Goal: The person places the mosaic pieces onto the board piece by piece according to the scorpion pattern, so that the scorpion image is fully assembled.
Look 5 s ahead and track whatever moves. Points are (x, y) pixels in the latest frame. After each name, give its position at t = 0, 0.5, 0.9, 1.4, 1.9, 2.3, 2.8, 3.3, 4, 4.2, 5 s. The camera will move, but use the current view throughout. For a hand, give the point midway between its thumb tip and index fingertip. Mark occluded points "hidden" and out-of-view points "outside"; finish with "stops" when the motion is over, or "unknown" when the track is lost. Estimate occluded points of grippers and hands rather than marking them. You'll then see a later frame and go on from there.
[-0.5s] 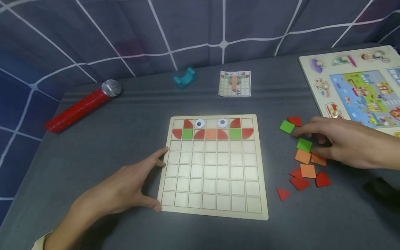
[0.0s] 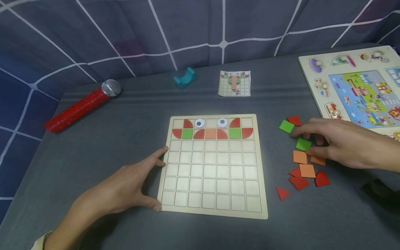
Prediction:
green square tile: (304, 144) (304, 144) (289, 142) (244, 146) (203, 146) (197, 145) stops
right hand: (300, 146) (299, 144) (290, 145) (242, 149) (205, 149) (197, 147) (196, 147) (195, 144) (205, 149) (217, 148) (281, 156)

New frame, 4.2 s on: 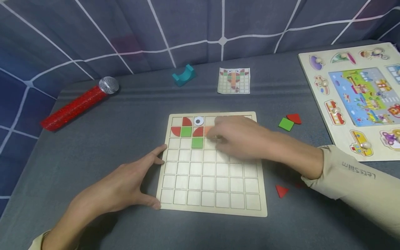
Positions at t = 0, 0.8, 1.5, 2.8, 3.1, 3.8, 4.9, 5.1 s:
orange square tile: hidden hidden (292, 151) (227, 147) (213, 144) (208, 143) stops
right hand: (216, 146) (281, 154) (285, 156) (227, 153) (213, 148) (201, 140) (227, 144) (238, 143)

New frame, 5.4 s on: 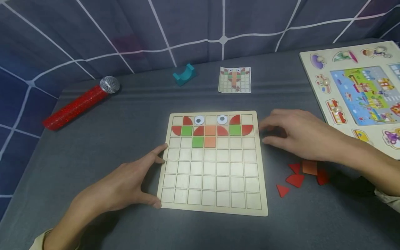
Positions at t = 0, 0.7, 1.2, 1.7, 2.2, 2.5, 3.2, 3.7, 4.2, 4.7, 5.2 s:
green square tile: (287, 123) (287, 125) (288, 134) (287, 136) (267, 137) (244, 139) (221, 142) stops
right hand: (260, 138) (281, 129) (282, 137) (283, 138) (265, 139) (242, 142) (220, 145) (220, 145) (226, 144) (247, 147) (282, 155)

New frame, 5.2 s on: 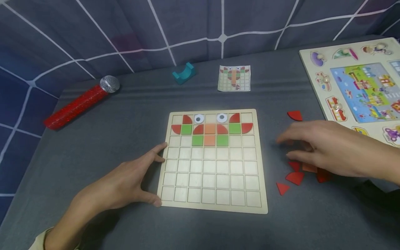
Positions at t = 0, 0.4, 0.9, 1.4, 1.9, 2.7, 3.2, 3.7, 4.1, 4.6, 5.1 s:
red quarter-circle tile: (295, 178) (295, 178) (293, 180) (294, 181) (280, 168) (241, 149) (224, 143) (207, 143) (194, 150) stops
right hand: (282, 153) (295, 162) (294, 180) (293, 189) (273, 175) (237, 154) (217, 146) (202, 147) (187, 150) stops

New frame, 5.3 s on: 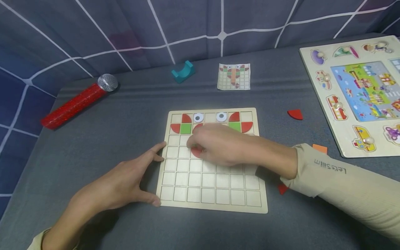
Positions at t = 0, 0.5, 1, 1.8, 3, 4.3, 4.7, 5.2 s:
orange square tile: hidden hidden hidden (309, 168) (301, 164) (209, 153) stops
right hand: (193, 155) (195, 155) (201, 154) (283, 150) (302, 170) (208, 155) stops

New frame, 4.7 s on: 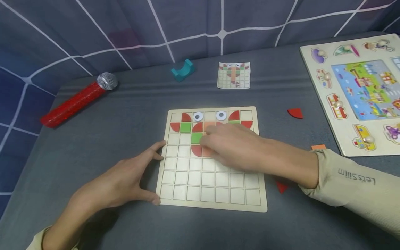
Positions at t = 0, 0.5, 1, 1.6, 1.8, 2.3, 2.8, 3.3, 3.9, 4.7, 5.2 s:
red quarter-circle tile: hidden hidden hidden hidden hidden (324, 174) (316, 172) (300, 165) (278, 161) (243, 161) (237, 159)
right hand: (205, 153) (206, 153) (215, 156) (268, 163) (295, 169) (315, 182) (307, 180) (297, 168) (275, 167) (244, 168) (240, 167)

